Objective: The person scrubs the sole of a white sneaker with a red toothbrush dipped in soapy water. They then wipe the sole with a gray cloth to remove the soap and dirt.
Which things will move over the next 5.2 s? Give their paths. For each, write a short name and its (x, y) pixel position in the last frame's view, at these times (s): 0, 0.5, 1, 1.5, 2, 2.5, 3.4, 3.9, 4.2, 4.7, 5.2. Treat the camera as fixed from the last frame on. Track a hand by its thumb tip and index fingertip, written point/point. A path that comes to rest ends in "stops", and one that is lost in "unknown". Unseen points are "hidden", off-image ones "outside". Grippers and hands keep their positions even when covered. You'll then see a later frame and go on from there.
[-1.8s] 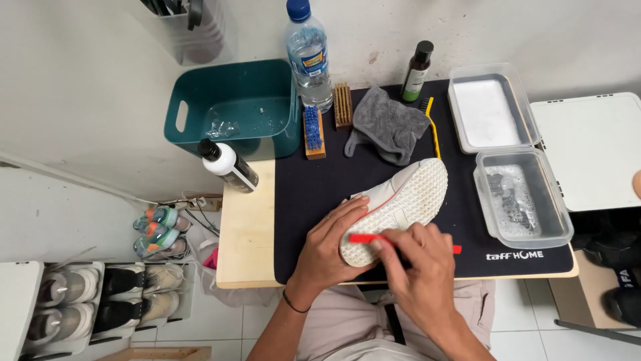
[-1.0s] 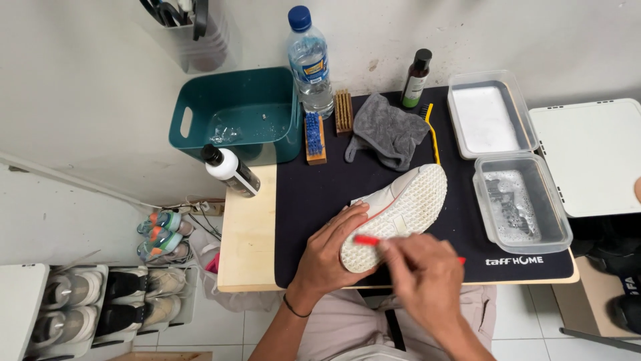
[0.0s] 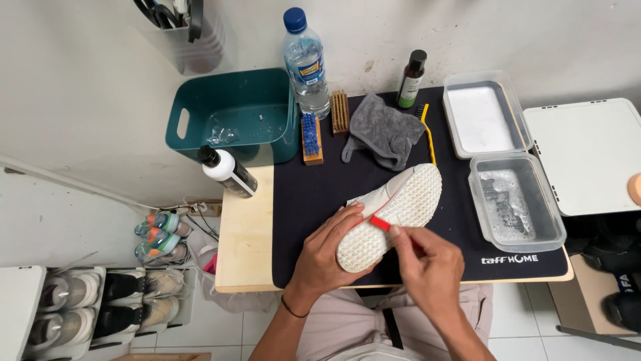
red toothbrush: (406, 239) (404, 237) (401, 239) (402, 220) (396, 220) (398, 218) (386, 232) (387, 230) (384, 233) (385, 233) (382, 238)
left hand: (380, 257)/(362, 216) (379, 258)/(363, 217) (378, 258)/(363, 217) (379, 256)/(362, 215) (381, 259)/(363, 215) (378, 256)/(362, 215) (370, 252)/(361, 213) (374, 248)/(362, 215) (369, 247)/(361, 214) (370, 247)/(363, 215) (369, 253)/(362, 215)
right hand: (393, 230)/(389, 235) (393, 230)/(391, 236) (390, 233)/(385, 242) (386, 228)/(393, 236) (369, 233)/(379, 236) (368, 228)/(384, 236) (349, 243)/(376, 253) (352, 237)/(376, 249) (351, 239)/(372, 247) (350, 240)/(375, 250) (348, 244)/(372, 254)

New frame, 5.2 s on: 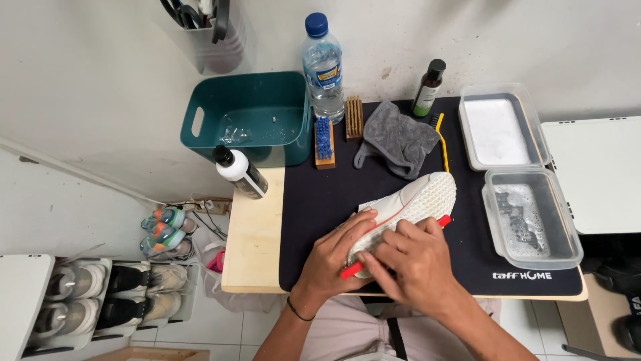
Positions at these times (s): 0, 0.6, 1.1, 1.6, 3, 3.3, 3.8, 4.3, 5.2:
red toothbrush: (395, 247) (414, 233) (409, 245) (408, 253) (425, 239) (415, 248) (422, 243) (424, 239) (401, 260)
right hand: (360, 250)/(383, 262) (386, 223)/(403, 247) (382, 233)/(405, 262) (377, 242)/(399, 267) (407, 221)/(420, 255) (394, 231)/(408, 260) (405, 223)/(416, 255) (405, 220)/(418, 253) (377, 247)/(393, 273)

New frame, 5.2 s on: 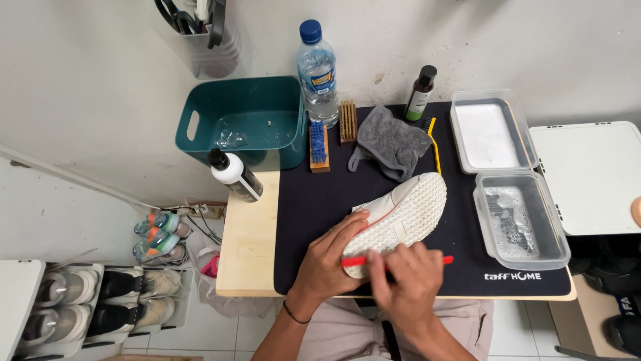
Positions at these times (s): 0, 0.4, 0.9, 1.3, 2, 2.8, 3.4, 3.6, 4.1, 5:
white sneaker: (398, 221) (398, 218) (397, 220) (398, 218) (395, 216) (396, 223) (393, 223) (392, 224) (386, 222) (380, 219)
red toothbrush: (396, 261) (414, 241) (411, 242) (393, 258) (406, 236) (517, 164) (505, 154) (496, 152) (467, 162) (467, 162)
gray cloth: (391, 142) (391, 142) (391, 142) (391, 142) (391, 142) (391, 142) (391, 142) (391, 142) (388, 141) (424, 207)
left hand: (372, 253)/(366, 222) (382, 262)/(367, 222) (382, 262)/(367, 222) (373, 252)/(366, 221) (380, 259)/(366, 221) (385, 262)/(367, 220) (384, 264)/(363, 222) (383, 265)/(362, 219) (377, 262)/(356, 218) (376, 259)/(350, 217)
right hand: (372, 248)/(388, 273) (395, 225)/(407, 255) (394, 226)/(406, 252) (370, 248)/(386, 273) (398, 220)/(406, 249) (512, 160)/(520, 155) (499, 155)/(498, 152) (488, 133)/(487, 128) (424, 146)/(432, 148) (528, 129)/(512, 108)

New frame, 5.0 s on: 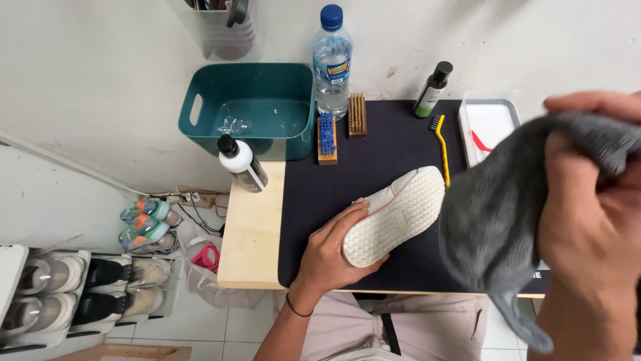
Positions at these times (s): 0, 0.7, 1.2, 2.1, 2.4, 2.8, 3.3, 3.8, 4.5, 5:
gray cloth: (511, 206) (386, 229) (362, 252) (368, 267) (396, 267) (390, 255) (375, 254) (384, 255) (395, 255) (396, 255)
left hand: (388, 254)/(365, 211) (382, 254)/(369, 212) (370, 241)/(366, 209) (371, 244)/(360, 211) (389, 257)/(362, 209) (384, 249)/(362, 226) (376, 243)/(360, 225) (367, 240)/(363, 214) (375, 244)/(363, 228) (374, 243)/(366, 229)
right hand: (569, 130)/(555, 107) (389, 231)/(390, 217) (364, 253)/(360, 241) (364, 269)/(345, 268) (414, 242)/(407, 232) (387, 234)/(382, 221) (372, 241)/(372, 225) (365, 248)/(358, 242) (372, 249)/(369, 243) (373, 250)/(369, 244)

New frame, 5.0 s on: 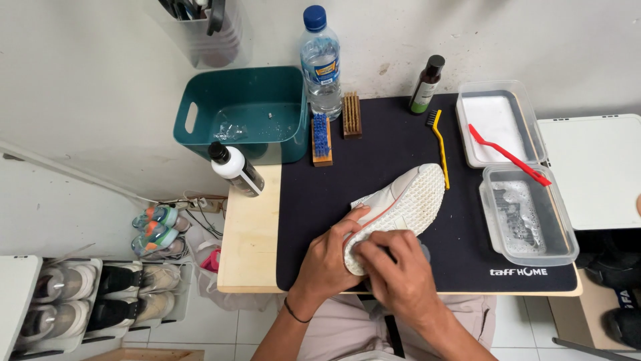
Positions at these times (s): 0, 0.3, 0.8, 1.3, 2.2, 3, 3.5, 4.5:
white sneaker: (398, 212) (399, 211) (397, 214) (400, 209) (390, 215) (390, 208) (405, 192) (410, 196)
red toothbrush: (510, 156) (510, 156) (510, 156) (510, 156) (510, 156) (510, 156) (510, 156) (526, 140)
gray cloth: (389, 256) (388, 251) (393, 278) (403, 257) (395, 127) stops
left hand: (367, 244)/(358, 230) (370, 243)/(359, 219) (386, 257)/(358, 227) (366, 242)/(358, 226) (386, 257)/(354, 224) (385, 255)/(357, 214) (404, 234)/(372, 192) (410, 244)/(373, 208)
right hand: (365, 251)/(361, 246) (369, 236)/(367, 229) (407, 246)/(402, 240) (360, 259)/(345, 255) (417, 102)/(416, 92) (441, 179)/(438, 171) (510, 147)/(510, 141) (525, 145)/(510, 138)

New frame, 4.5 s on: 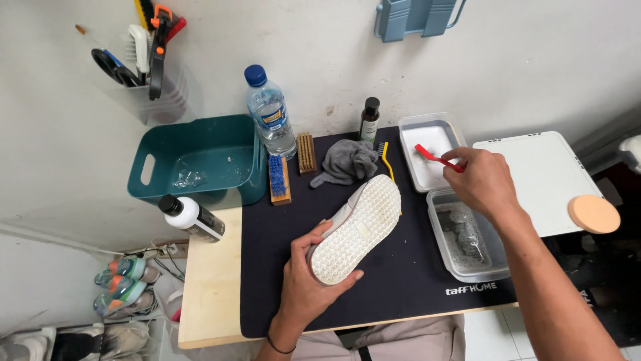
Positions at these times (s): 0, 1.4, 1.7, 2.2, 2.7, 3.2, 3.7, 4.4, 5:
red toothbrush: (454, 166) (470, 166) (458, 192) (456, 197) (497, 219) (481, 243) (474, 229) (471, 244) (468, 240)
right hand: (455, 171)/(443, 164) (477, 175)/(464, 172) (469, 212)/(456, 199) (463, 218)/(447, 210) (511, 247)/(491, 226) (487, 262)/(470, 245) (474, 244)/(466, 227) (469, 255)/(457, 240) (468, 251)/(454, 236)

